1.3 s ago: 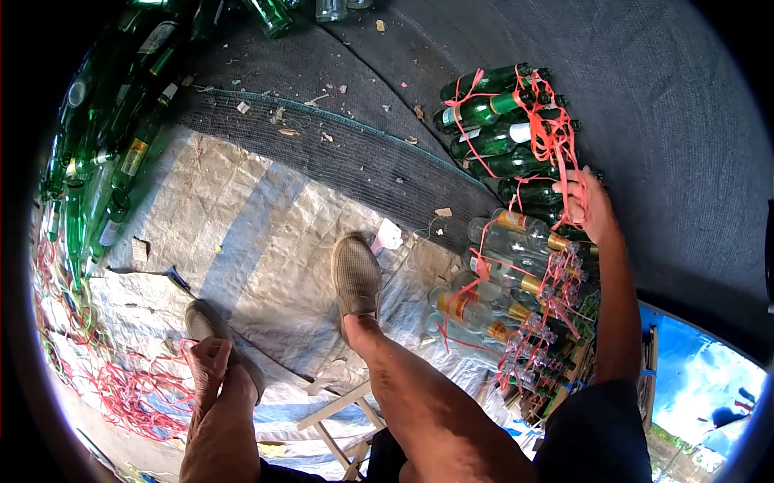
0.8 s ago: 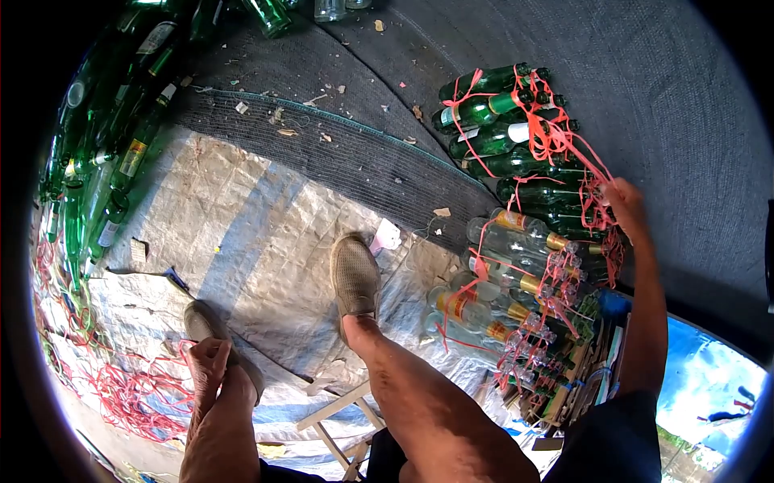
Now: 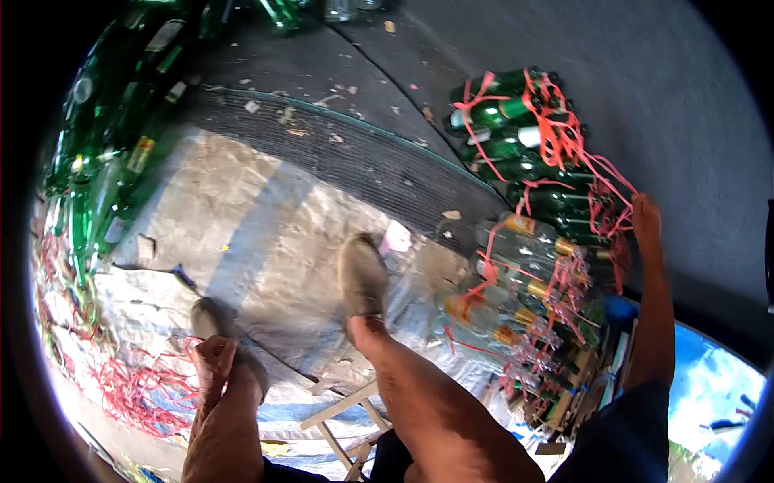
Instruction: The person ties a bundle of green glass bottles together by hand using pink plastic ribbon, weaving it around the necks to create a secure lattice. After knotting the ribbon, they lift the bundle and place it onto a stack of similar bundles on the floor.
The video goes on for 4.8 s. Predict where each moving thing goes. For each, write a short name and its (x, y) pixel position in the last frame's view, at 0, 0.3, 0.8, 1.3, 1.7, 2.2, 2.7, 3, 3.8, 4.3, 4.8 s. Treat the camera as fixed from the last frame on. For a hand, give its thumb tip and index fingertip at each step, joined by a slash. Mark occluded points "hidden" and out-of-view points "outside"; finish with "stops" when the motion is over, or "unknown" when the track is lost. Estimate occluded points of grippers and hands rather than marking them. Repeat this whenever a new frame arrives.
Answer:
pink plastic ribbon strand: (189, 349) (183, 350) (180, 355) (189, 371) (188, 374) (182, 428) stops
left hand: (232, 342)/(232, 347) (231, 343)/(230, 344) (229, 345)/(229, 346) (232, 407)/(236, 403) (264, 470)/(267, 465) (265, 474)/(265, 465) outside unknown
right hand: (632, 198)/(637, 198) (629, 203)/(624, 196) (625, 230)/(624, 220) (598, 317)/(592, 299) outside outside outside outside outside outside outside

